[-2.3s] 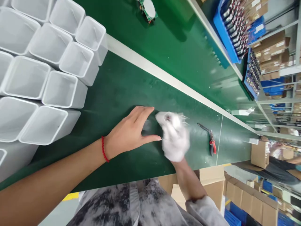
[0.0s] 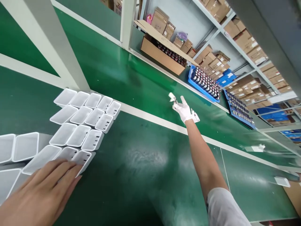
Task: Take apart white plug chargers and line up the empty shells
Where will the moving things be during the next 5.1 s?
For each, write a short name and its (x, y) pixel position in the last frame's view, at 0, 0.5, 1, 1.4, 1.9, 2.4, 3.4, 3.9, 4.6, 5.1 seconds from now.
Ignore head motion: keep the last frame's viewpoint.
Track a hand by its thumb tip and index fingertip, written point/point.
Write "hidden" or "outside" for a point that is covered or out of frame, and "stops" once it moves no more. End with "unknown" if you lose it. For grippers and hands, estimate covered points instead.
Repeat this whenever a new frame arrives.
green circuit board with white plug cap: (173, 99) (185, 141) (184, 163) (173, 164) (169, 164) (162, 161) (161, 156) (178, 158) (158, 154) (160, 153)
white charger shell: hidden (135, 177) (159, 169) (158, 168) (157, 161) (157, 163) (157, 159) (168, 162) (164, 156) (165, 154)
right hand: (174, 105)/(179, 96) (188, 142)/(182, 136) (186, 172)/(192, 144) (177, 175)/(186, 145) (166, 177)/(191, 150) (161, 173)/(176, 146) (158, 171)/(158, 161) (168, 168)/(173, 161) (162, 162)/(161, 155) (164, 152)/(162, 148)

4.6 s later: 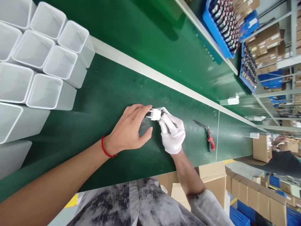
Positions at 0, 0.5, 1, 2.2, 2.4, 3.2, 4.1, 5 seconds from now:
white charger shell: (164, 117) (166, 115) (165, 115) (179, 101) (174, 102) (155, 127) (155, 131) (155, 122)
black tweezers: (200, 124) (200, 124) (200, 124) (200, 124) (200, 124) (198, 123) (184, 146) (183, 115)
left hand: (150, 126)/(153, 108) (155, 125)/(153, 107) (154, 124)/(152, 107) (150, 120)/(152, 108) (153, 122)/(153, 104) (155, 135)/(163, 115) (154, 139)/(165, 121) (158, 134)/(155, 113)
right hand: (162, 123)/(162, 115) (166, 112)/(162, 109) (165, 113)/(162, 107) (186, 93)/(180, 88) (183, 94)/(172, 88) (199, 125)/(199, 124) (176, 142)/(181, 138) (175, 123)/(177, 108)

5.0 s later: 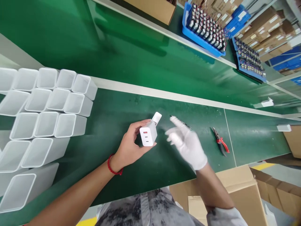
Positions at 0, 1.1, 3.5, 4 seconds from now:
white charger shell: (148, 134) (188, 77) stops
bunch of empty white shells: hidden hidden (270, 200) (156, 144)
left hand: (153, 144)/(147, 126) (148, 199)/(151, 178) (209, 194)/(208, 184) (145, 156)/(139, 138)
right hand: (167, 132)/(169, 117) (185, 86)/(205, 75) (261, 214)/(270, 195) (161, 151)/(147, 146)

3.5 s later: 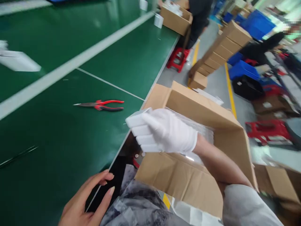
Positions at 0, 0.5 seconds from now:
left hand: (108, 189)/(106, 176) outside

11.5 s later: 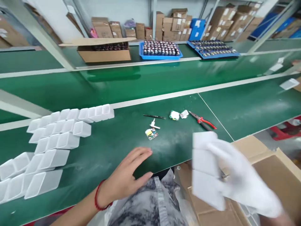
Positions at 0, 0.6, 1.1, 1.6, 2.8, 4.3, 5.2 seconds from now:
bunch of empty white shells: (207, 169) (74, 138) (86, 134) (94, 126) hidden hidden (84, 125)
bunch of empty white shells: hidden hidden hidden hidden hidden (235, 185) (104, 135)
left hand: (149, 170)/(153, 152) (96, 159)/(89, 143) (84, 136)/(90, 136) (92, 131)/(95, 125) unknown
right hand: (217, 175)/(204, 145) (94, 147)/(89, 134) (108, 143)/(109, 143) (111, 127)/(112, 127) (253, 181)/(257, 187) (233, 181)/(224, 176) (150, 129)/(146, 122)

